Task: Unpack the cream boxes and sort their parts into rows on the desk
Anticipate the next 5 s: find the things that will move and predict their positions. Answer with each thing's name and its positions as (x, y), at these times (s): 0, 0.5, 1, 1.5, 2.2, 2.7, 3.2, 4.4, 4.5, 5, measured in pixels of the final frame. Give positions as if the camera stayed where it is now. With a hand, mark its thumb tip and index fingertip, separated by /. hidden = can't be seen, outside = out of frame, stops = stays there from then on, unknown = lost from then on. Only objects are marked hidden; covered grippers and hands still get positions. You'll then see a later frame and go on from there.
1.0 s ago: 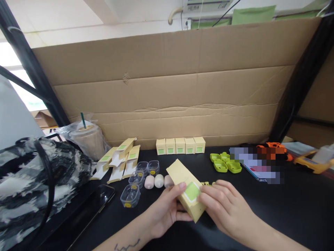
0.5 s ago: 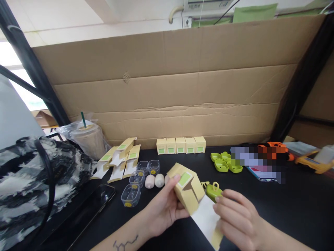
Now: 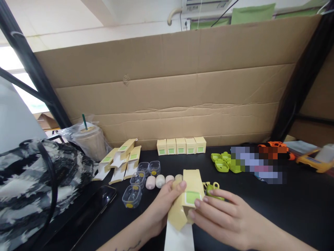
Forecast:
cream box with green label: (186, 199) (192, 204) (195, 181) (106, 142) (118, 148) (111, 151) stops
green plastic lid: (215, 193) (215, 193) (215, 193) (215, 193) (215, 193) (203, 209) (213, 181) (207, 182) (204, 187) (198, 198)
clear plastic cup with yellow sticker: hidden hidden (213, 208) (213, 208) (213, 205) (200, 224) (197, 216) (167, 169) (166, 166) (166, 166)
pale pink egg-shaped sponge: hidden hidden hidden hidden hidden hidden (211, 191) (204, 191) (200, 195) (190, 201)
yellow hanging loop: (216, 185) (216, 185) hidden hidden (214, 187) (202, 200) (216, 172) (210, 174) (210, 180) (204, 194)
left hand: (188, 180)/(190, 187) (186, 184)/(181, 177) (175, 196)/(194, 187) (101, 148)/(100, 141) (117, 151)/(110, 144) (208, 243)/(200, 189) (195, 230)/(202, 200) (176, 165)/(175, 163) (187, 177)/(188, 186) (199, 208)/(187, 197)
right hand: (204, 219)/(192, 218) (214, 229)/(199, 222) (214, 203)/(201, 194) (216, 212)/(206, 201) (211, 194)/(212, 186) (207, 221)/(196, 199) (211, 184)/(213, 178) (206, 187)/(201, 175) (204, 193)/(199, 179) (202, 216)/(196, 195)

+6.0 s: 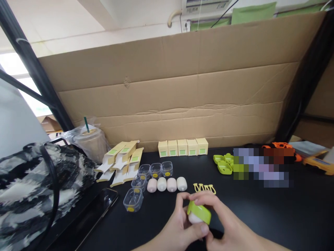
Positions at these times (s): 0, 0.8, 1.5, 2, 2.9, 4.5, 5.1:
green plastic lid: (200, 212) (201, 212) (202, 209) (206, 213) (204, 220) (195, 219) (194, 220)
pale pink egg-shaped sponge: (196, 219) (197, 220) (190, 209) (166, 183) (180, 200) (183, 197) (183, 197)
yellow hanging loop: hidden hidden (209, 205) (216, 212) (213, 220) (206, 228) (202, 221)
left hand: (206, 228)/(195, 202) (206, 227)/(194, 210) (194, 227)/(188, 196) (176, 189)/(166, 178) (180, 213)/(182, 194) (198, 215)/(198, 215) (200, 220)/(195, 214)
right hand: (214, 231)/(195, 206) (211, 231)/(195, 221) (208, 222)/(199, 199) (214, 225)/(202, 202) (213, 233)/(199, 210) (204, 214)/(200, 210) (202, 225)/(212, 229)

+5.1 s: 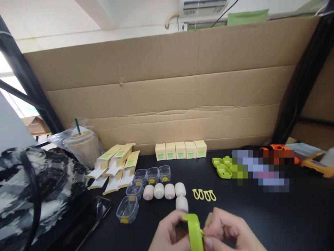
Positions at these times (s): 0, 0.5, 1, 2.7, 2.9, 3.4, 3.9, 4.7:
green plastic lid: (195, 232) (204, 246) (234, 181) (235, 184) stops
yellow hanging loop: (204, 234) outside (207, 186) (217, 195) stops
cream box with green label: (201, 149) (201, 149) (201, 149) (201, 149) (201, 149) (206, 154) (201, 221) (201, 217)
left hand: (202, 235)/(196, 225) (207, 250)/(206, 240) (207, 186)/(208, 186) outside outside (202, 244)/(203, 220) (202, 243)/(206, 224) (202, 248)/(209, 240)
right hand: (204, 240)/(215, 242) outside/(196, 232) (229, 186)/(224, 172) (206, 154)/(203, 147) (197, 149)/(196, 143) (210, 159)/(201, 147) (215, 229)/(203, 212) (228, 237)/(208, 229)

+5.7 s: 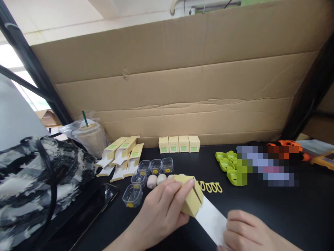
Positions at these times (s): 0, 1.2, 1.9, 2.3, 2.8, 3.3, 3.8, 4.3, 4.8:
cream box with green label: (189, 195) (190, 190) (187, 186) (189, 187) (169, 171) (178, 180) (189, 193) (194, 197) (187, 188)
green plastic lid: hidden (204, 200) (206, 208) (216, 207) (229, 212) (222, 207) stops
clear plastic cup with yellow sticker: hidden hidden (198, 199) (204, 201) (224, 221) (221, 218) (223, 225) stops
yellow hanging loop: hidden hidden (214, 208) (224, 208) (230, 200) (221, 195) stops
left hand: (183, 201)/(190, 184) (185, 206)/(198, 219) (185, 201)/(193, 209) (188, 199)/(191, 203) (171, 178)/(164, 159) (177, 192)/(169, 168) (186, 190)/(174, 176) (195, 193)/(181, 182) (184, 185)/(182, 176)

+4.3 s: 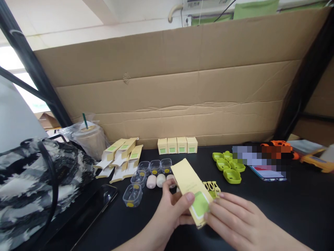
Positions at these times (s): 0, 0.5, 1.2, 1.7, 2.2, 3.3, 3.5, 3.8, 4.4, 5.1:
cream box with green label: (192, 193) (186, 185) (197, 198) (197, 198) (197, 201) (127, 137) (119, 141) (118, 144) stops
green plastic lid: (214, 195) (214, 195) (214, 195) (214, 195) (214, 195) (214, 195) (216, 199) (216, 200) (216, 203) (214, 208)
clear plastic cup with yellow sticker: (219, 217) (219, 217) (219, 217) (219, 217) (219, 217) (219, 217) (213, 213) (215, 213) (217, 215) (210, 221)
yellow hanging loop: (217, 192) (217, 192) (217, 192) (217, 192) (217, 192) hidden hidden hidden hidden (212, 199)
left hand: (193, 190)/(180, 181) (183, 182)/(181, 175) (196, 197)/(198, 183) (195, 196)/(198, 186) (201, 209)/(200, 189) (118, 143)/(126, 138) (111, 146)/(116, 139) (116, 152)/(114, 141) (121, 150)/(112, 141) (207, 238)/(207, 202)
right hand: (230, 227)/(206, 219) (224, 243)/(204, 236) (227, 234)/(212, 244) (212, 246)/(198, 243) (220, 241)/(197, 234) (224, 197)/(213, 193) (223, 206)/(209, 202) (222, 207)/(210, 203) (219, 193)/(210, 194) (221, 222)/(208, 202)

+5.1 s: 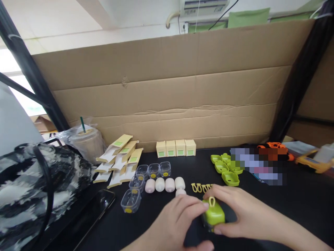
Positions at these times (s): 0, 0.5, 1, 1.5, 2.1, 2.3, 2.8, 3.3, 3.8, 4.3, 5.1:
green plastic lid: (213, 212) (205, 219) (212, 193) (192, 199) (191, 214) (193, 216) (193, 217) (195, 221) (201, 217) (212, 178) (217, 182)
clear plastic cup with yellow sticker: (210, 225) (200, 232) (206, 228) (206, 228) (206, 228) (206, 228) (206, 228) (206, 228) (206, 228) (206, 228) (182, 205)
pale pink egg-shaped sponge: hidden hidden (207, 201) (185, 204) (186, 225) (189, 228) (190, 231) (188, 226) (190, 227) (181, 207) (165, 215)
yellow hanging loop: (212, 202) (205, 208) (220, 188) hidden hidden hidden hidden hidden (206, 206) hidden hidden
left hand: (208, 243)/(207, 205) (205, 247)/(197, 196) outside/(199, 199) (183, 194)/(197, 198) (203, 234)/(193, 198) (204, 240)/(192, 190) (209, 238)/(202, 193) (203, 243)/(187, 187) outside/(192, 189) (193, 223)/(185, 203) (178, 208)/(177, 211)
right hand: (221, 225)/(208, 205) (209, 229)/(202, 213) (213, 202)/(207, 180) (205, 212)/(193, 196) (209, 225)/(190, 215) (210, 227)/(192, 217) (211, 232)/(193, 221) (209, 231)/(184, 211) (203, 242)/(193, 206) (211, 187)/(208, 170) (214, 191)/(209, 171)

